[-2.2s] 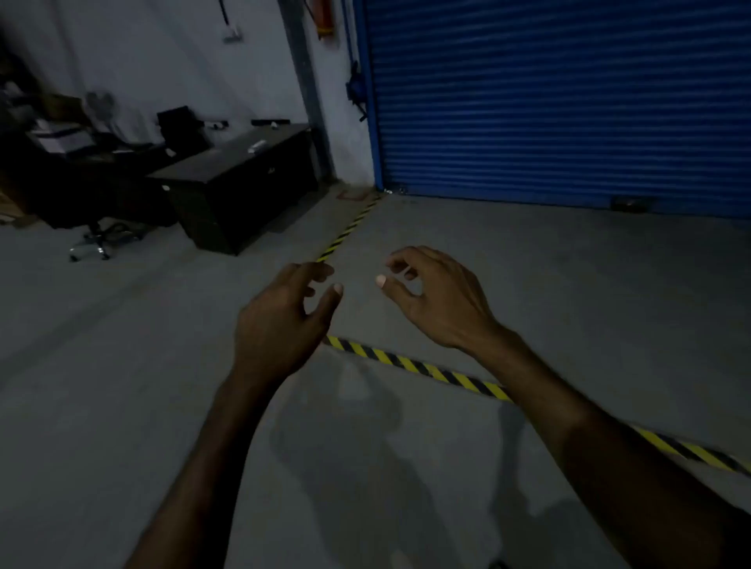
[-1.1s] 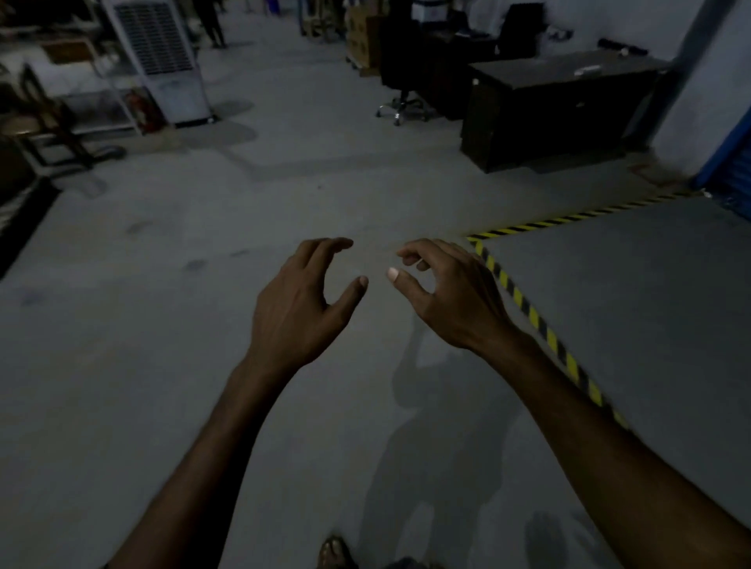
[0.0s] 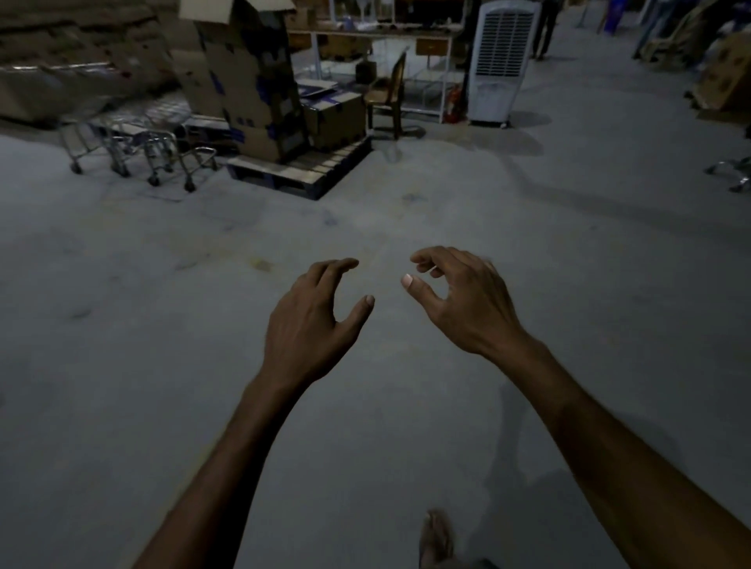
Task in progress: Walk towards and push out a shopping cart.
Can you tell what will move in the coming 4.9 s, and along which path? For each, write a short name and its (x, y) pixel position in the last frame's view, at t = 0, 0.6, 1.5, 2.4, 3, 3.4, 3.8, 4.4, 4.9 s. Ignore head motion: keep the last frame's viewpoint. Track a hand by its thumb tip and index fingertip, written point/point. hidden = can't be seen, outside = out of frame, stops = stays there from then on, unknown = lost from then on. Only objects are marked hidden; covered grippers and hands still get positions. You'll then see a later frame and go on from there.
left hand: (371, 294)/(354, 258) (327, 192)/(311, 170) (202, 161)/(188, 139) (105, 143)/(80, 119) (15, 138)/(1, 135) outside outside outside outside
right hand: (407, 275)/(413, 261) (348, 178)/(352, 171) (222, 151)/(228, 146) (133, 140)/(124, 119) (41, 131)/(38, 120) outside outside outside outside

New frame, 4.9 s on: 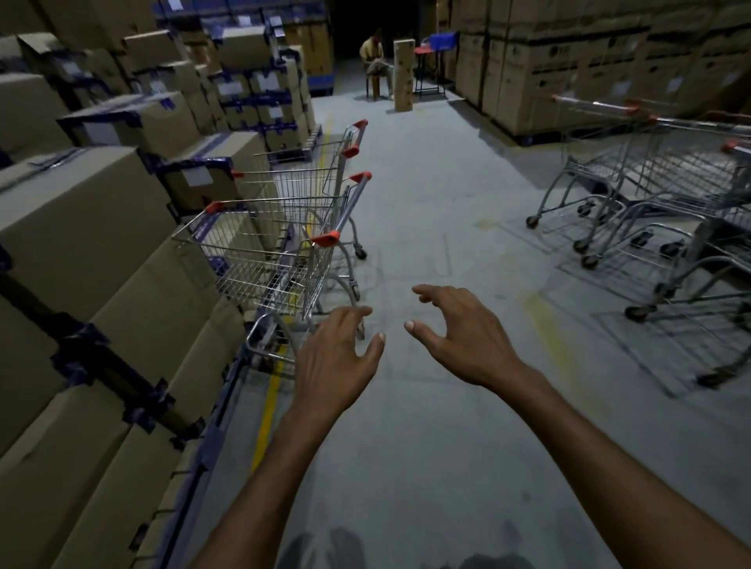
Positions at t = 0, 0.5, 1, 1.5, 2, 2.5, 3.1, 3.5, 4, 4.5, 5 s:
metal shopping cart with red corners: (272, 264) (272, 264) (272, 264) (272, 264) (306, 199) (314, 200) (334, 219) (365, 221) (412, 227) (455, 260) (497, 303)
left hand: (379, 329)/(370, 306) (371, 233)/(363, 218) (356, 207)/(346, 191) (356, 216)/(343, 193) (353, 220)/(343, 200) (350, 231)/(336, 232) (382, 252)/(368, 259) (404, 268)/(392, 270) (464, 282)/(444, 282) (526, 309)/(506, 331) (589, 347)/(578, 380)
right hand: (408, 316)/(416, 282) (386, 226)/(389, 204) (363, 200)/(361, 184) (351, 205)/(344, 187) (360, 213)/(350, 203) (351, 222)/(349, 216) (389, 244)/(386, 246) (418, 249)/(410, 248) (476, 262)/(472, 252) (523, 301)/(522, 279) (580, 335)/(558, 314)

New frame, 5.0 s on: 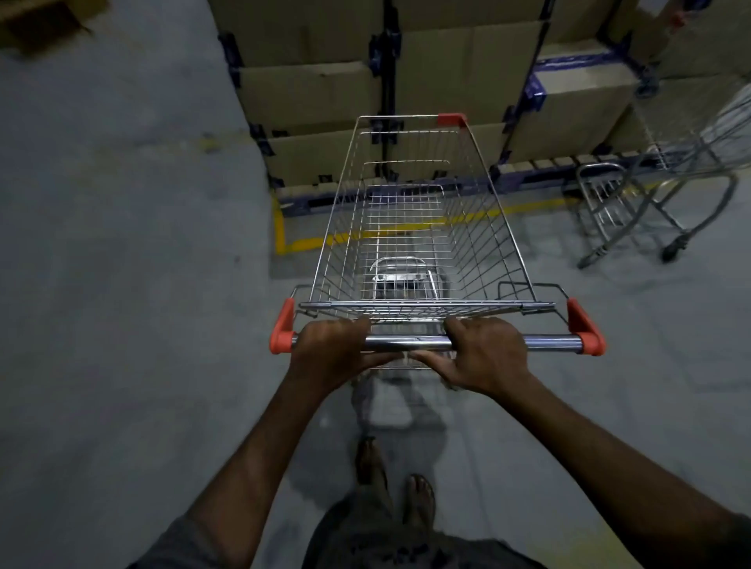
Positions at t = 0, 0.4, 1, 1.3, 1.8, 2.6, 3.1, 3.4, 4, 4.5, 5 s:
metal shopping cart with red corners: (411, 229) (318, 247) (159, 264) (81, 261) outside outside outside outside outside outside outside
left hand: (394, 357)/(354, 342) (297, 396)/(254, 400) (117, 405)/(94, 398) (50, 374)/(46, 364) outside outside outside outside outside outside outside
right hand: (412, 352)/(454, 342) (306, 388)/(356, 367) (125, 393)/(176, 343) (107, 341)/(121, 321) (9, 290)/(14, 286) outside outside outside outside outside outside

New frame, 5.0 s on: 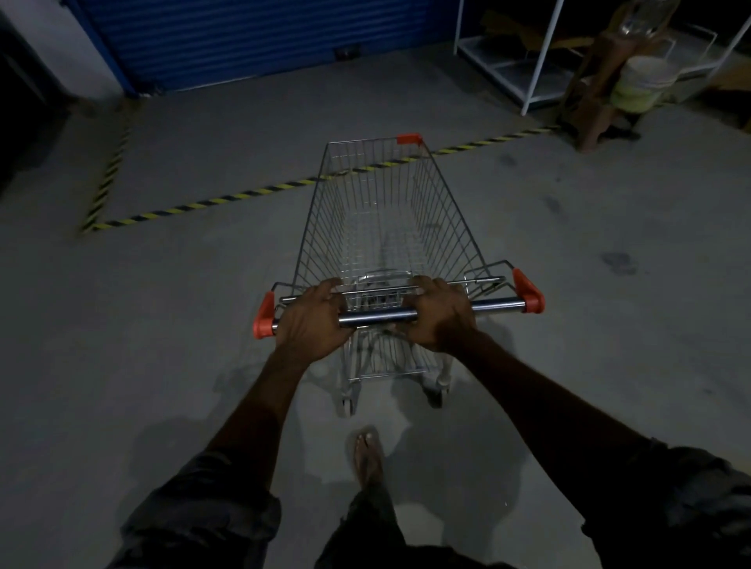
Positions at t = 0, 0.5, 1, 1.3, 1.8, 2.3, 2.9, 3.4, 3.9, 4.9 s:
metal shopping cart with red corners: (383, 229) (371, 175) (354, 138) (343, 119) (322, 96) (306, 73) (292, 47) (284, 37) (279, 28) (278, 19)
left hand: (352, 321)/(342, 307) (348, 226)/(341, 211) (332, 167)/(325, 151) (324, 141)/(318, 135) (317, 106)/(305, 101) (294, 75)/(284, 70) (289, 34)/(282, 40) (277, 14)/(272, 27) (265, 8)/(259, 20) (245, 10)/(251, 3)
right hand: (392, 325)/(406, 306) (383, 221)/(390, 213) (376, 164)/(376, 155) (367, 129)/(368, 127) (351, 103)/(350, 97) (325, 74)/(324, 68) unknown

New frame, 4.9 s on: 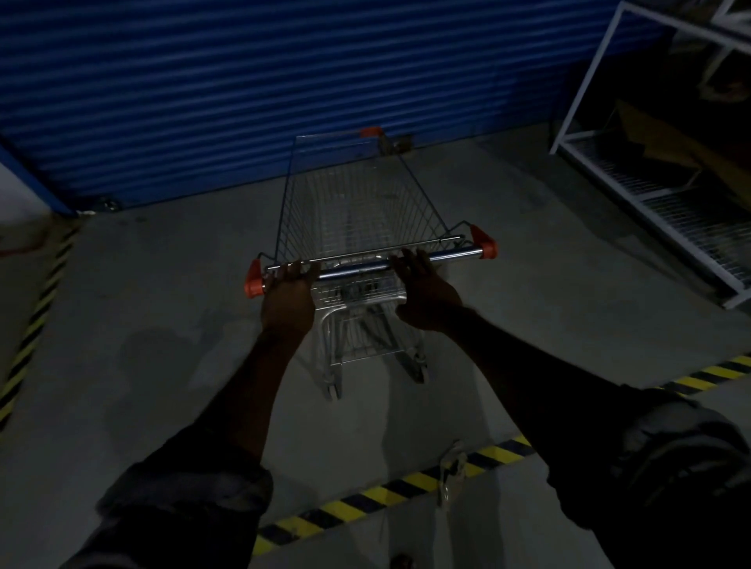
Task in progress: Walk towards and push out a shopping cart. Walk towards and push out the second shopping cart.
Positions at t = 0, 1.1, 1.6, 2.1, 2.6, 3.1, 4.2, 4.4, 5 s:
metal shopping cart with red corners: (352, 223) (357, 244) (357, 244) (357, 244) (357, 244) (357, 244) hidden hidden hidden
left hand: (295, 300)/(311, 270) (409, 340)/(399, 314) (486, 450)/(476, 407) outside/(652, 541) outside outside unknown
right hand: (400, 310)/(396, 254) (458, 340)/(461, 332) (541, 450)/(543, 423) outside outside unknown

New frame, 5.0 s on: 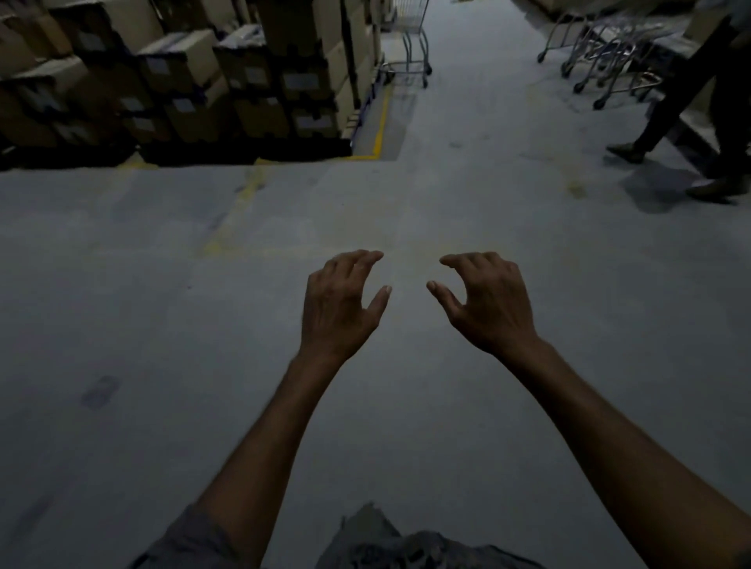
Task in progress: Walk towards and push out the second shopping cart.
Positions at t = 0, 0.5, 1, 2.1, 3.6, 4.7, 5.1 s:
left hand: (383, 288)/(373, 255) (409, 180)/(402, 177) (449, 124)/(444, 120) (497, 33)/(495, 26) outside outside outside
right hand: (436, 284)/(450, 265) (432, 190)/(442, 185) (474, 125)/(479, 131) (510, 46)/(515, 49) outside outside outside

